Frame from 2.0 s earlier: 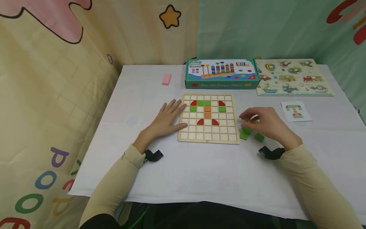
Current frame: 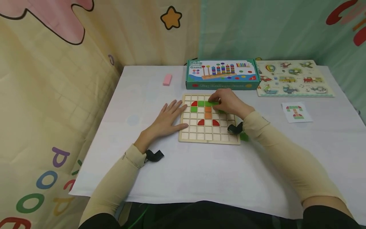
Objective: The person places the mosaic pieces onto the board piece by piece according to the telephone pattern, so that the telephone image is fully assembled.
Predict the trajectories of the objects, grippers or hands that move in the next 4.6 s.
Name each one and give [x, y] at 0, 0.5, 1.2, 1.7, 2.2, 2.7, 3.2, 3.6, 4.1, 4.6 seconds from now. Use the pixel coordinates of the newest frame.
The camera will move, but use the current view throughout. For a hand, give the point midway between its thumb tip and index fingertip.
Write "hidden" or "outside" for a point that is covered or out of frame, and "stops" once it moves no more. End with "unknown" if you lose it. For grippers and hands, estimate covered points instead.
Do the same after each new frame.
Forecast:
orange square tile: [257, 124] [257, 124] [257, 124] [257, 124] [257, 124] [246, 121] [212, 122] [207, 122] stops
right hand: [210, 104] [206, 104] [209, 119] [242, 118] [256, 124] [247, 123] [211, 124] [207, 124] [207, 125] [231, 123]

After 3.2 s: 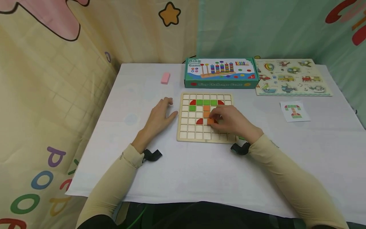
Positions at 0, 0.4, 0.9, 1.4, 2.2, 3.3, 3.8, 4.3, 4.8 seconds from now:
green square tile: hidden hidden hidden hidden [246, 129] [207, 129] stops
right hand: [210, 123] [206, 123] [206, 124] [230, 123] [246, 130] [207, 130] [207, 130] [209, 130] [240, 128]

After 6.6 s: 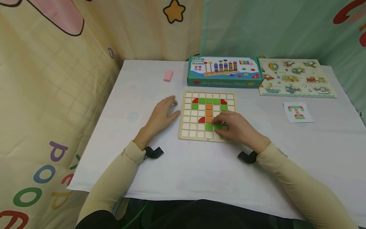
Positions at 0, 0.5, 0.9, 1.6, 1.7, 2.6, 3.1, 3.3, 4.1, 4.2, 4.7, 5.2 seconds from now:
green square tile: hidden hidden hidden [245, 134] [245, 134] [219, 125] [203, 126] stops
right hand: [214, 129] [216, 130] [229, 128] [243, 136] [243, 135] [216, 125] [199, 127] [197, 128] [210, 120] [212, 120] [211, 117] [211, 112]

